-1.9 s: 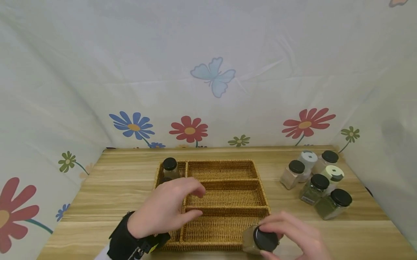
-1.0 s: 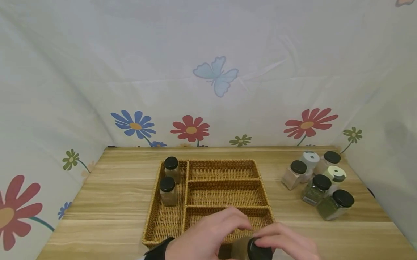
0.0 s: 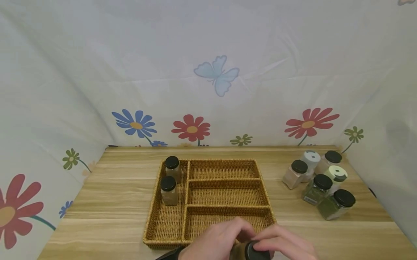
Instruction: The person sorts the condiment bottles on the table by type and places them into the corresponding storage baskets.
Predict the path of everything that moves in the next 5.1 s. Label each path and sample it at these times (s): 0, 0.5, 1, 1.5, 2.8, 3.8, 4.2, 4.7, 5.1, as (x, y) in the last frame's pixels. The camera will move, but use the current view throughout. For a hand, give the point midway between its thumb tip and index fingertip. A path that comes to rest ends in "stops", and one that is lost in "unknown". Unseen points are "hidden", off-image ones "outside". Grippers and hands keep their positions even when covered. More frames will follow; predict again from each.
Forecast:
black-lidded jar of brown spice: (251, 252) (246, 249) (241, 244) (241, 243) (228, 232) (212, 222) (185, 213) (166, 210) (166, 216)
left hand: (257, 245) (253, 241) (252, 239) (251, 238) (237, 229) (220, 216) (191, 205) (174, 201) (173, 210)
right hand: (259, 251) (259, 249) (264, 228) (291, 199) (337, 195) stops

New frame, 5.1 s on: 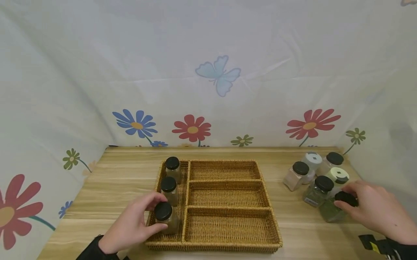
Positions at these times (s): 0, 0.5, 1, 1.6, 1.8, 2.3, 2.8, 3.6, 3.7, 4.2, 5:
black-lidded jar of dark green herbs: (337, 207) (337, 207) (337, 207) (337, 207) (337, 207) (337, 207) (340, 208) (334, 211) (333, 211) (321, 208) (291, 205)
left hand: (173, 211) (173, 212) (173, 214) (173, 214) (173, 215) (173, 215) (174, 215) (174, 213) (174, 213) (180, 210) (216, 206)
right hand: (339, 197) (339, 197) (339, 198) (339, 198) (339, 197) (339, 198) (339, 198) (331, 202) (330, 203) (320, 202) (287, 198)

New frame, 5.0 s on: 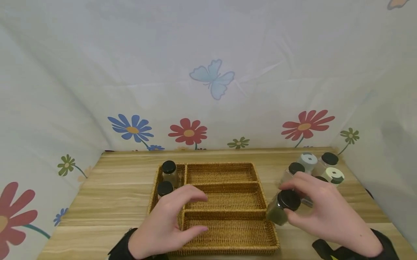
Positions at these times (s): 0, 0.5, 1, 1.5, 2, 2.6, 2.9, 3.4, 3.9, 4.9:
black-lidded jar of dark green herbs: (283, 207) (265, 212) (253, 217) (248, 217) (246, 218) (244, 220) (244, 220) (243, 220) (242, 219) (239, 215)
left hand: (212, 209) (244, 213) (249, 212) (250, 212) (251, 212) (250, 213) (250, 214) (248, 215) (250, 215) (246, 215)
right hand: (283, 199) (265, 204) (253, 210) (249, 215) (246, 217) (243, 218) (243, 218) (242, 219) (242, 219) (275, 186)

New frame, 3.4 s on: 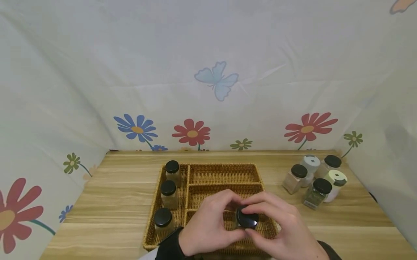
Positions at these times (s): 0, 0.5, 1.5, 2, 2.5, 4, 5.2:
black-lidded jar of dark green herbs: (246, 219) (246, 217) (242, 215) (239, 211) (234, 206) (213, 185) (198, 169)
left hand: (250, 215) (252, 215) (249, 215) (246, 211) (242, 204) (217, 180) (204, 164)
right hand: (245, 218) (245, 218) (278, 187) (300, 181) (311, 183) (316, 184) (316, 184)

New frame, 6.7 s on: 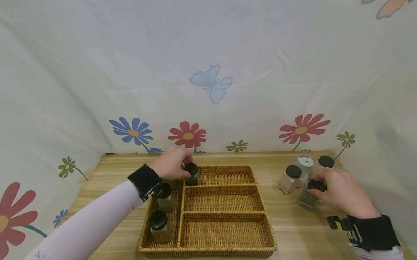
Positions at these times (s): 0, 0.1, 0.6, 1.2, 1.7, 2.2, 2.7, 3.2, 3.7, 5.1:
labeled black-lidded jar of olive green herbs: (311, 194) (311, 194) (311, 194) (311, 194) (310, 195) (307, 195) (293, 199) (274, 207) (257, 219) (245, 224)
left hand: (195, 169) (195, 169) (196, 172) (199, 176) (206, 183) (221, 197) (232, 210) (236, 213) (243, 219) (250, 225)
right hand: (310, 185) (310, 185) (310, 185) (310, 185) (309, 185) (305, 186) (294, 191) (275, 200) (258, 213) (241, 220)

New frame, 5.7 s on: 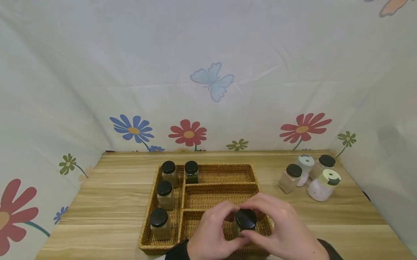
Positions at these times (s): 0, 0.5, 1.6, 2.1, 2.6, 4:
labeled black-lidded jar of olive green herbs: (244, 222) (244, 221) (243, 221) (243, 220) (243, 220) (239, 202)
left hand: (250, 222) (250, 221) (248, 219) (248, 218) (248, 217) (245, 200)
right hand: (242, 217) (241, 217) (250, 206) (280, 173) (292, 170) (292, 171)

